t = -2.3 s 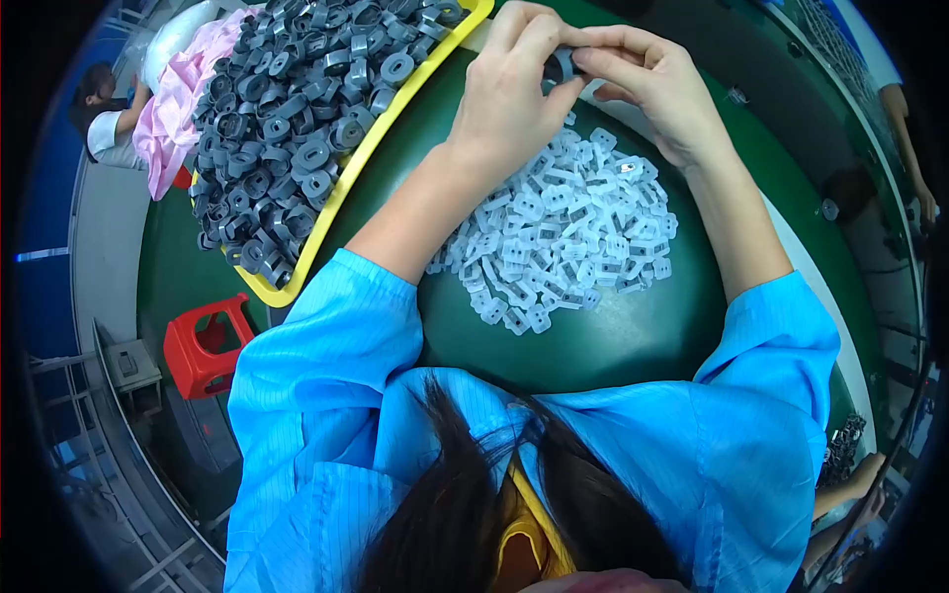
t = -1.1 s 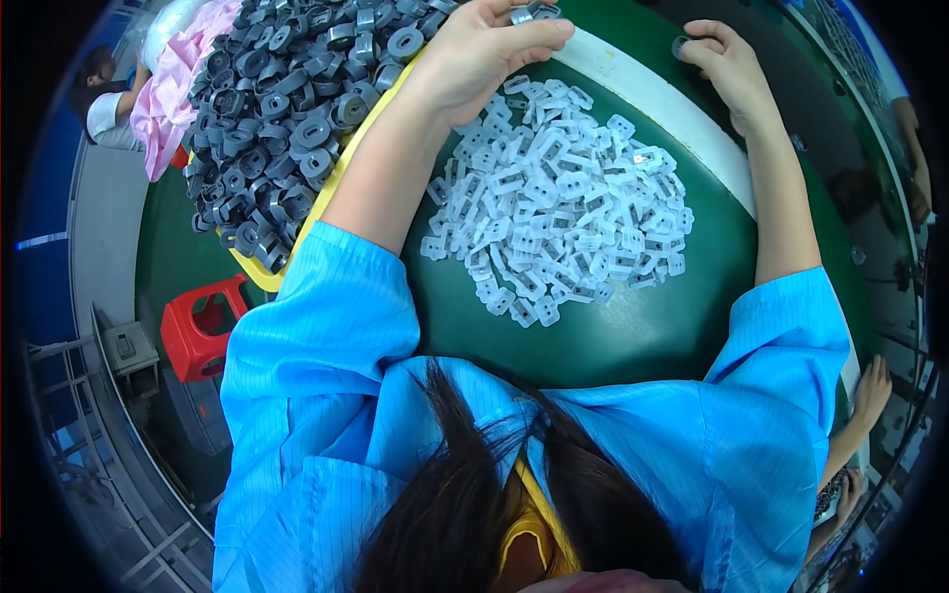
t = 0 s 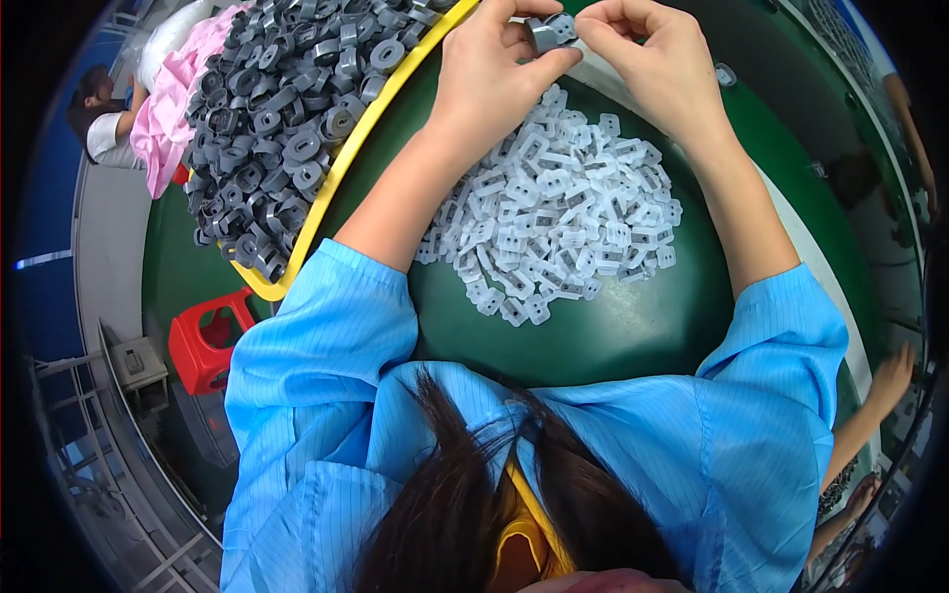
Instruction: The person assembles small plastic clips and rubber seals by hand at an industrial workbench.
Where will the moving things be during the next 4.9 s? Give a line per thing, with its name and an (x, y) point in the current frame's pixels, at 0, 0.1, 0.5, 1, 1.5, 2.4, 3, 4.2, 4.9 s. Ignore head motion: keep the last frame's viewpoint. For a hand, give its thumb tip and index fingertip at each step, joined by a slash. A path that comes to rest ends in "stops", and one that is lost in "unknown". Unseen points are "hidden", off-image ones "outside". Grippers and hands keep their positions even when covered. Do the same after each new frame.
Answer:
gray plastic ring: (544, 34) (546, 35) (548, 36) (577, 52) (577, 31) (838, 222) stops
gray plastic ring: hidden hidden hidden hidden (549, 30) (522, 44) (555, 59) (548, 48) (569, 54)
translucent white clip: (564, 28) (566, 28) (559, 36) (592, 54) hidden hidden hidden hidden hidden
translucent white clip: hidden hidden hidden hidden hidden (565, 68) (594, 30) (570, 42) hidden
left hand: (569, 56)/(551, 12) (571, 56)/(553, 11) (569, 59)/(555, 17) (582, 80)/(585, 32) (562, 51)/(568, 9) (551, 64)/(541, 29) (574, 83)/(574, 47) (573, 59)/(558, 27) (581, 73)/(572, 31)
right hand: (581, 32)/(588, 40) (583, 29)/(588, 37) (579, 36)/(586, 29) (599, 52)/(590, 41) (576, 28)/(578, 17) (568, 73)/(571, 70) (589, 37)/(582, 21) (581, 37)/(596, 39) (586, 46)/(582, 49)

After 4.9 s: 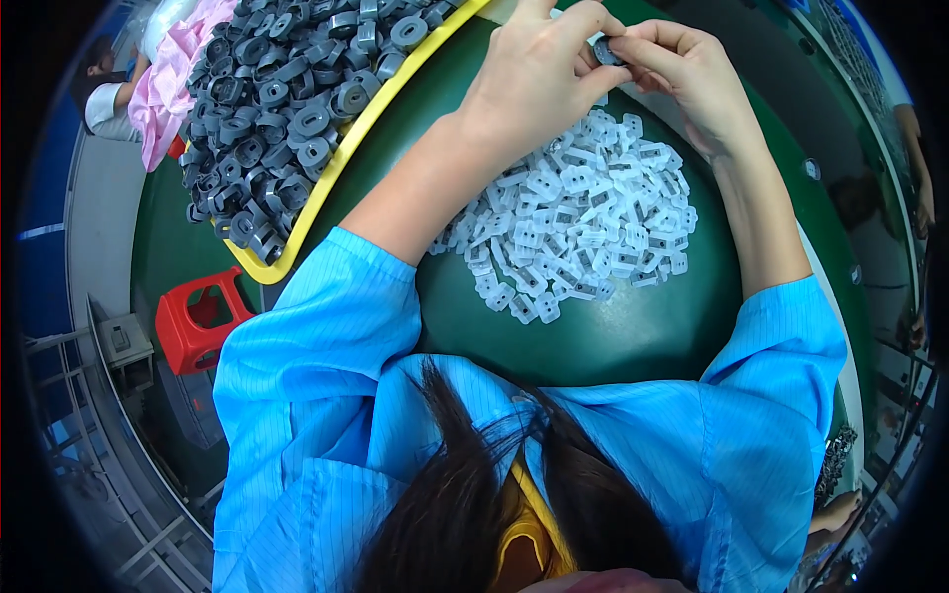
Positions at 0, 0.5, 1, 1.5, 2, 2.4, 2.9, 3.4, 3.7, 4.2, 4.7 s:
gray plastic ring: (608, 52) (605, 50) (676, 49) (748, 102) (859, 245) stops
gray plastic ring: hidden hidden hidden hidden (550, 19) (556, 30) (599, 36) (594, 35) (585, 28) (587, 30) (549, 34)
gray plastic ring: hidden hidden hidden hidden (547, 48) (554, 45) (564, 42) (560, 40) (552, 34) (552, 37) (525, 39)
translucent white clip: hidden hidden hidden hidden (611, 82) (602, 91) (615, 47) (614, 39) (618, 43) (633, 35) (632, 68)
left hand: (608, 72)/(604, 30) (618, 76)/(614, 37) (510, 7)/outside outside outside/(573, 5) (577, 41)/(560, 12) (604, 64)/(598, 27) (593, 62)/(583, 28) (596, 57)/(582, 20) (590, 62)/(578, 18) (557, 54)/(540, 20)
right hand: (614, 46)/(608, 49) (623, 59)/(611, 41) (683, 48)/(681, 31) (675, 35)/(671, 13) (602, 93)/(600, 65) (607, 82)/(622, 75) (617, 36)/(619, 45) (618, 33)/(611, 31) (617, 40)/(613, 29) (637, 48)/(628, 36) (657, 67)/(641, 53)

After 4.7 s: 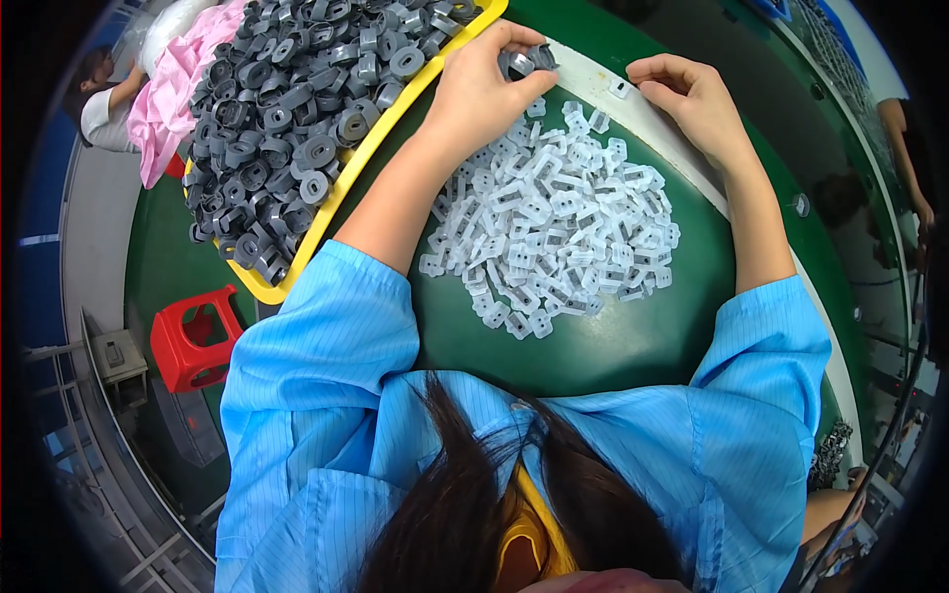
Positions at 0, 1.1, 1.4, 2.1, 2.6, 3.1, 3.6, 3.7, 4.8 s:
gray plastic ring: (541, 58) (561, 45) (567, 45) (591, 55) (602, 53) (596, 56) (675, 64) (677, 66) (783, 174)
gray plastic ring: (519, 64) (534, 53) (540, 53) (559, 58) (567, 50) (557, 54) (556, 49) (554, 49) (581, 55)
translucent white clip: hidden hidden (602, 125) (587, 59) (580, 61) (590, 59) hidden hidden hidden
left hand: (550, 78)/(533, 44) (579, 72)/(567, 39) (582, 79)/(568, 44) (590, 79)/(574, 40) (585, 85)/(584, 41) (592, 86)/(597, 43) (551, 44)/(565, 47) (552, 52)/(562, 49) (589, 84)/(588, 27)
right hand: (645, 87)/(630, 73) (640, 122)/(646, 114) (606, 130)/(617, 126) (596, 57)/(596, 54) (588, 57)/(582, 60) (602, 65)/(595, 46) (649, 63)/(654, 53) (632, 67)/(637, 59) (601, 69)/(603, 73)

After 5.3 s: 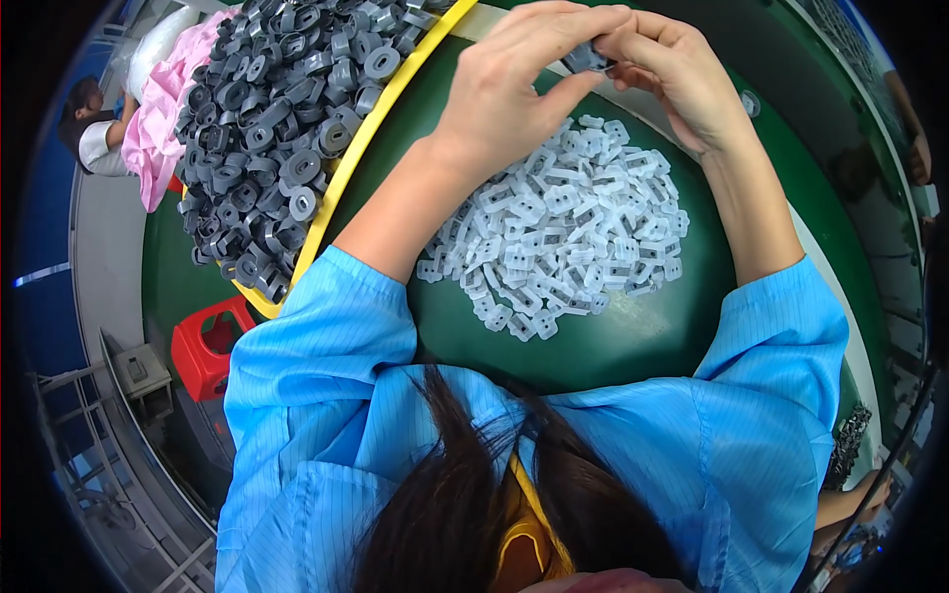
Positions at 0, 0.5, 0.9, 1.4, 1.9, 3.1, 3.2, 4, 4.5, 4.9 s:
gray plastic ring: (586, 58) (575, 52) (653, 35) (774, 128) stops
gray plastic ring: hidden hidden (518, 22) (495, 4) (547, 27) (550, 41) (561, 52) (588, 53) (661, 39) hidden
translucent white clip: hidden hidden (525, 94) (525, 96) (563, 28) (551, 41) hidden hidden hidden hidden
left hand: (594, 67)/(614, 12) (584, 65)/(597, 20) (546, 42)/(512, 2) (516, 18)/outside (572, 58)/(552, 11) (570, 59)/(549, 19) (575, 67)/(562, 27) (600, 73)/(587, 38) (479, 35)/(472, 5) (427, 4)/outside
right hand: (594, 47)/(584, 43) (598, 60)/(595, 46) (645, 33)/(641, 24) (534, 93)/(535, 74) (571, 29)/(572, 32) (562, 41)/(571, 25) (568, 45)/(566, 37) (599, 53)/(577, 37) (660, 35)/(663, 19) (598, 41)/(590, 28)

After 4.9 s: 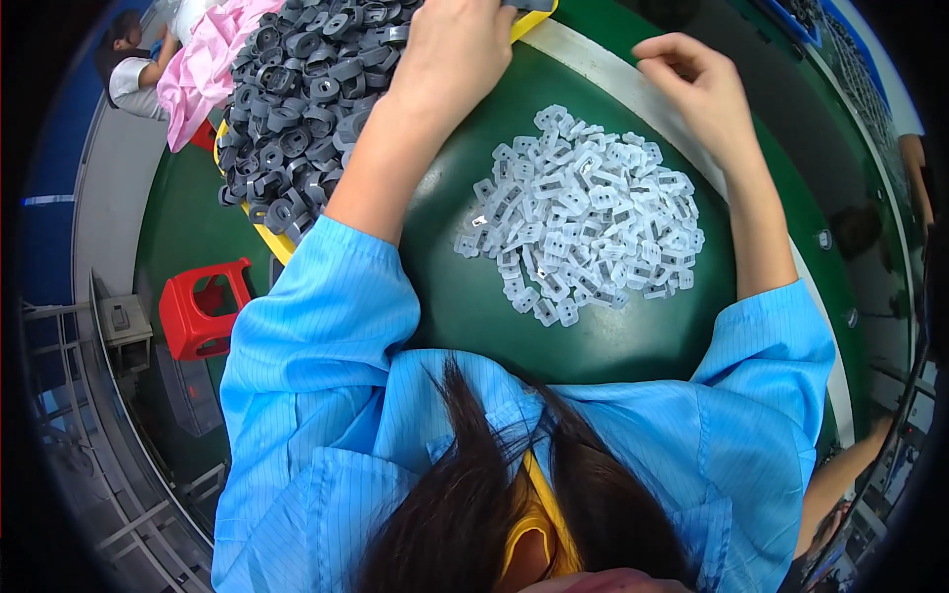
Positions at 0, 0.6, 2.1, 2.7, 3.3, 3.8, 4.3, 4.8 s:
gray plastic ring: hidden (596, 79) (625, 65) (641, 86) (646, 94) (642, 63) (694, 81) hidden
gray plastic ring: hidden hidden (598, 78) (614, 97) (612, 98) (590, 45) (615, 51) (597, 66)
translucent white clip: hidden (640, 101) (645, 67) (639, 87) hidden hidden hidden hidden
left hand: (509, 6)/outside (573, 91)/(566, 79) (602, 48)/(622, 66) (628, 63)/(639, 83) (639, 68)/(643, 87) (630, 46)/(639, 61) (605, 45)/(612, 41) (615, 87)/(608, 54)
right hand: (643, 69)/(637, 56) (638, 90)/(639, 97) (654, 75)/(653, 74) (648, 79)/(643, 68) (644, 89)/(640, 78) (640, 75)/(643, 55) (692, 77)/(693, 71) (633, 107)/(656, 100)

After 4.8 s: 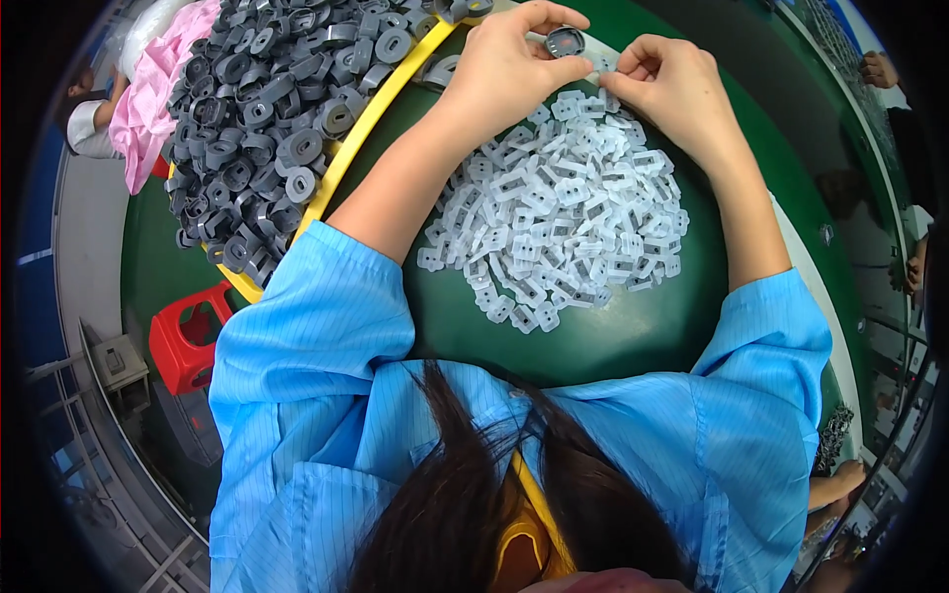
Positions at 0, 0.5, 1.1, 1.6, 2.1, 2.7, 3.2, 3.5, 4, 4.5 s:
gray plastic ring: (564, 43) (585, 47) (597, 51) (607, 55) (687, 57) (750, 105) stops
gray plastic ring: (477, 3) (477, 3) (477, 3) (477, 3) outside (559, 24) (598, 41) (598, 39) (612, 59) (619, 47)
gray plastic ring: (451, 5) (451, 5) (451, 5) (451, 5) (492, 16) (535, 30) (572, 48) (575, 46) (589, 57) (576, 36)
translucent white clip: (602, 65) (586, 47) hidden hidden hidden hidden hidden hidden hidden hidden
translucent white clip: hidden hidden hidden hidden hidden hidden (601, 41) (600, 39) (614, 60) hidden
left hand: (585, 64)/(573, 28) (594, 71)/(586, 30) (610, 76)/(611, 32) (624, 86)/(624, 48) (480, 12)/outside (549, 45)/(537, 21) (604, 64)/(588, 26) (600, 61)/(582, 24) (609, 80)/(605, 41) (603, 52)/(612, 29)
right hand: (607, 83)/(631, 73) (601, 53)/(602, 52) (613, 59)/(604, 56) (626, 66)/(609, 45) (682, 52)/(684, 36) (604, 72)/(589, 60) (618, 44)/(612, 43) (612, 43)/(607, 41) (620, 53)/(609, 48) (624, 57)/(624, 32)

